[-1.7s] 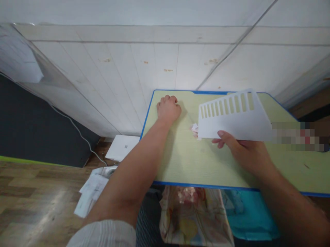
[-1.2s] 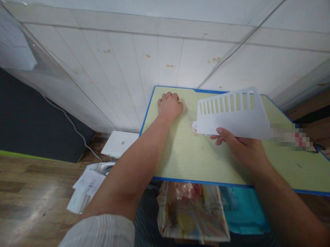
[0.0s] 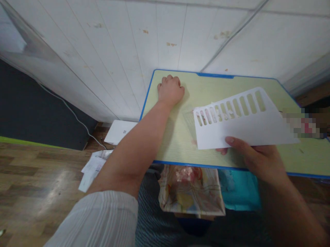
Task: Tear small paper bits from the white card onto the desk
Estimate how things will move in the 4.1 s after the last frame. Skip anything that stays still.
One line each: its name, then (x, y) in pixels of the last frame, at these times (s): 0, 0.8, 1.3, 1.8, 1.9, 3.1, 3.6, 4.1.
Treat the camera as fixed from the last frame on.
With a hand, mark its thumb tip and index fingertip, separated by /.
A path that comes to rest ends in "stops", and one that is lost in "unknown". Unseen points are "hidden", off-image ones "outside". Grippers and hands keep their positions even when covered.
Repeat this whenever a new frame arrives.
white slotted plastic scraper card: (240, 123) (244, 135) (251, 134) (264, 124) (266, 122) (251, 138) (287, 133) (264, 138)
right hand: (223, 134)/(226, 152) (226, 150)/(233, 166) (230, 148)/(231, 156) unknown

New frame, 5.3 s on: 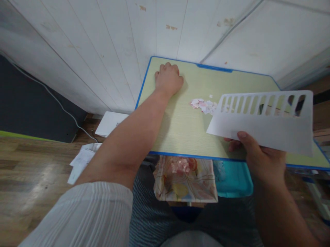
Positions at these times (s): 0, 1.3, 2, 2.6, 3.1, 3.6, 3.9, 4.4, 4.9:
white slotted plastic scraper card: (262, 120) (251, 124) (245, 130) (271, 111) (274, 86) (273, 105) (278, 110) (281, 110) (275, 108)
small bunch of white paper bits: hidden hidden hidden (221, 107) (222, 107) (225, 121) (232, 130) stops
right hand: (234, 131)/(237, 137) (233, 136)/(234, 148) (228, 143)/(231, 150) (252, 116)/(251, 122) (249, 96)/(252, 100) (253, 115)/(254, 122) (255, 118)/(253, 127) (258, 116)/(255, 125) (252, 116)/(242, 130)

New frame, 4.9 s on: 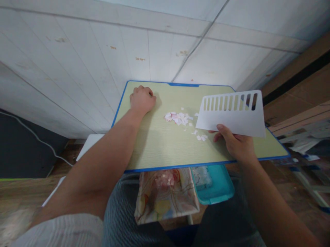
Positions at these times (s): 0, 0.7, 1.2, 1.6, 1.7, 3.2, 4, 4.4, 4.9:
white slotted plastic scraper card: (231, 114) (230, 115) (236, 118) (234, 117) (232, 117) (222, 120) (224, 120) (218, 123) (215, 123)
right hand: (216, 123)/(214, 136) (213, 124)/(214, 132) (220, 127)/(225, 134) (218, 125)/(222, 134) (217, 125)/(220, 134) (208, 130)/(213, 142) (209, 130)/(211, 138) (204, 133)/(207, 144) (202, 133)/(204, 144)

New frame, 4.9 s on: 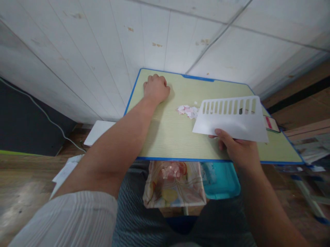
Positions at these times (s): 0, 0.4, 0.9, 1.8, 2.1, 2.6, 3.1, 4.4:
white slotted plastic scraper card: (230, 120) (229, 124) (236, 141) (236, 145) (227, 147) (220, 142) (213, 142) (253, 118)
left hand: (167, 88)/(168, 85) (168, 88)/(168, 86) (168, 88)/(169, 85) (170, 89)/(170, 82) (171, 87)/(167, 84) (152, 107)/(154, 100) (149, 118)/(147, 112) (152, 115)/(149, 105)
right hand: (215, 128)/(215, 140) (215, 136)/(219, 142) (216, 148)/(220, 144) (216, 151)/(218, 173) (210, 152)/(211, 164) (206, 152)/(203, 154) (202, 148)/(198, 151) (238, 122)/(230, 135)

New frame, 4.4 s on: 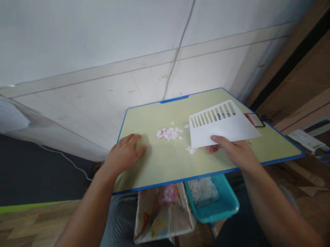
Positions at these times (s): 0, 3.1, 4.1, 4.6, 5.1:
white slotted plastic scraper card: (221, 126) (221, 125) hidden hidden (229, 131)
left hand: (142, 145)/(140, 136) (149, 118)/(151, 116) stops
right hand: (206, 134)/(209, 146) (209, 140)/(218, 153) unknown

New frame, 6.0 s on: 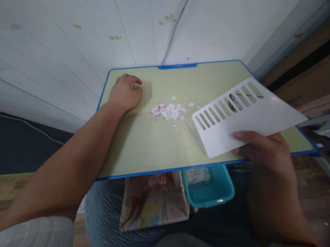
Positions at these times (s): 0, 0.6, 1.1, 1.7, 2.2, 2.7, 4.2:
white slotted plastic scraper card: (243, 117) (230, 67) (227, 67) (222, 72) (221, 71) (219, 78) (230, 71)
right hand: (227, 132)/(240, 142) (207, 88)/(215, 95) (208, 83)/(214, 88) (200, 87)/(210, 96) (200, 88)/(212, 99) (203, 94)/(216, 104) (213, 93)/(224, 96)

